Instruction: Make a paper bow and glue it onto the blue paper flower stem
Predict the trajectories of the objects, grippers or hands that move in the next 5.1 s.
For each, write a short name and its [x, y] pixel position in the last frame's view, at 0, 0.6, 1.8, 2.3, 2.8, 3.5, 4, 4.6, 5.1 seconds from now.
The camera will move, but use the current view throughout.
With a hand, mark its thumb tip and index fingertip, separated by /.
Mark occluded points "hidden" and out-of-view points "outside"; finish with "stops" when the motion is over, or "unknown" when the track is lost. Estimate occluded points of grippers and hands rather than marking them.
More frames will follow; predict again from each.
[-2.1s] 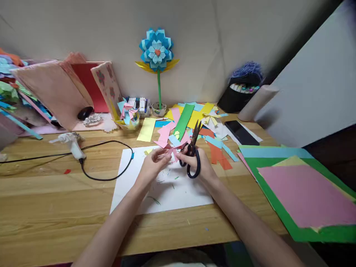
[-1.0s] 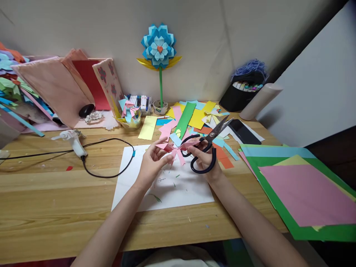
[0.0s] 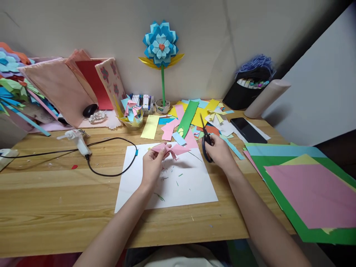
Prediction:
black-handled scissors: [206, 138] [201, 146] stops
pink paper bow: [170, 150] [172, 151] [176, 153] [173, 158] [174, 159] [174, 156] [176, 156] [179, 165] [179, 160]
left hand: [166, 147]/[168, 145] [170, 149]/[171, 145] [177, 153]/[177, 154] [177, 156]/[175, 158] [180, 158]/[177, 162] [179, 155]/[178, 161] [180, 156]/[179, 158] [173, 162]/[181, 158] [178, 153]/[182, 153]
right hand: [200, 140]/[203, 143] [181, 150]/[179, 150] [182, 151]/[179, 149] [187, 165]/[181, 164] [183, 169]/[180, 169] [180, 160]/[182, 160] [181, 160]/[186, 162] [183, 151]/[178, 154] [182, 152]/[181, 152]

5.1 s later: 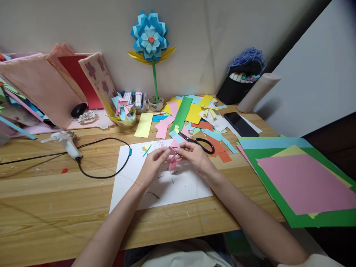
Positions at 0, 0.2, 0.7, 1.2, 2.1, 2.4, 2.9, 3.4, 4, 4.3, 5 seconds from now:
pink paper bow: [173, 158] [175, 160] [173, 159] [171, 161] [174, 165] [175, 169] [175, 171] [173, 168] [173, 169] [172, 167] [174, 161]
left hand: [171, 151]/[176, 151] [176, 155]/[176, 155] [176, 156]/[176, 160] [173, 159]/[174, 161] [175, 163]/[176, 167] [174, 167]/[175, 165] [174, 169]/[176, 164] [173, 164]/[173, 158] [175, 166]/[173, 159] [173, 164]/[172, 158] [173, 159]/[171, 153]
right hand: [175, 150]/[175, 150] [173, 150]/[175, 151] [174, 151]/[174, 153] [180, 150]/[177, 135] [182, 157]/[178, 156] [180, 168]/[181, 167] [181, 172]/[182, 174] [176, 165]/[176, 166] [176, 167]/[178, 170] [174, 165]/[176, 166] [180, 160]/[175, 152]

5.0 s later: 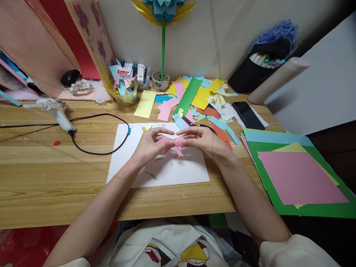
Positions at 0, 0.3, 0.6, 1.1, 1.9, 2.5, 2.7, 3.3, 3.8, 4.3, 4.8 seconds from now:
pink paper bow: [176, 144] [176, 144] [176, 144] [173, 141] [174, 144] [173, 142] [173, 142] [174, 140] [175, 140] [172, 139] [171, 138]
left hand: [176, 142]/[173, 135] [176, 143]/[174, 136] [176, 143]/[175, 135] [176, 140]/[172, 137] [177, 143]/[170, 134] [175, 140]/[167, 137] [175, 140]/[166, 136] [175, 140]/[166, 136] [175, 139]/[167, 133] [172, 138]/[163, 135] [171, 136]/[163, 133]
right hand: [183, 144]/[177, 135] [181, 144]/[178, 137] [180, 142]/[177, 137] [179, 140]/[177, 137] [178, 142]/[176, 143] [177, 139]/[174, 142] [175, 138]/[175, 138] [177, 135]/[177, 135] [178, 138]/[179, 139] [176, 136]/[176, 139] [173, 136]/[174, 138]

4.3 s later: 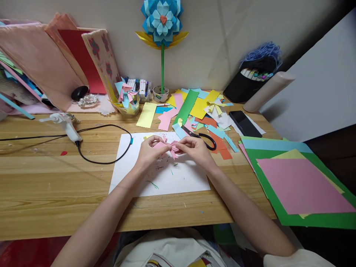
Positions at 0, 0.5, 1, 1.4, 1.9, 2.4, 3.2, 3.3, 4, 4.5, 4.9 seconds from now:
pink paper bow: [172, 148] [172, 147] [170, 155] [166, 142] [170, 143] [169, 140] [174, 143] [173, 142] stops
left hand: [172, 147]/[164, 144] [171, 145]/[164, 142] [176, 152]/[175, 150] [167, 142]/[166, 144] [171, 144]/[168, 145] [172, 142]/[167, 139] [174, 144]/[163, 139] [173, 143]/[162, 139] [173, 145]/[159, 142] [172, 144]/[156, 145] [171, 143]/[154, 144]
right hand: [175, 145]/[176, 148] [173, 145]/[174, 147] [174, 148]/[173, 151] [173, 157]/[166, 158] [176, 152]/[173, 155] [174, 147]/[173, 147] [177, 148]/[178, 147] [176, 147]/[177, 145] [175, 146]/[176, 147] stops

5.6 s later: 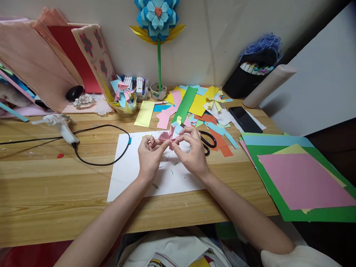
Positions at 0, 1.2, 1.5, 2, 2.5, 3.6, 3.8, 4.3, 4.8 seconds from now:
pink paper bow: [170, 139] [177, 144] [171, 141] stops
left hand: [170, 142]/[153, 145] [179, 148]/[163, 149] [170, 142]/[157, 146] [171, 143]/[157, 145] [174, 144]/[158, 146] [172, 143]/[158, 145] [173, 143]/[158, 145] stops
right hand: [174, 143]/[174, 146] [180, 135]/[180, 140] [181, 139]/[175, 138] [175, 144]/[176, 146] stops

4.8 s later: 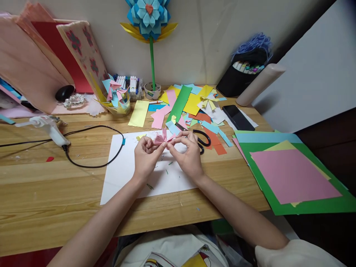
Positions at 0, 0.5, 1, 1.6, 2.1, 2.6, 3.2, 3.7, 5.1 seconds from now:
left hand: [167, 145]/[150, 148] [167, 148]/[161, 141] [168, 145]/[152, 143] [161, 140]/[149, 142] [166, 144]/[158, 141] [170, 147]/[161, 143] [170, 147]/[157, 144] [168, 146]/[155, 143] [164, 142]/[150, 142]
right hand: [170, 143]/[170, 145] [167, 147]/[169, 148] [172, 143]/[173, 143] [171, 145]/[168, 139] [172, 145]/[169, 146] [174, 148]/[178, 150] [172, 148]/[177, 151] [171, 146]/[173, 148] [169, 144]/[172, 137]

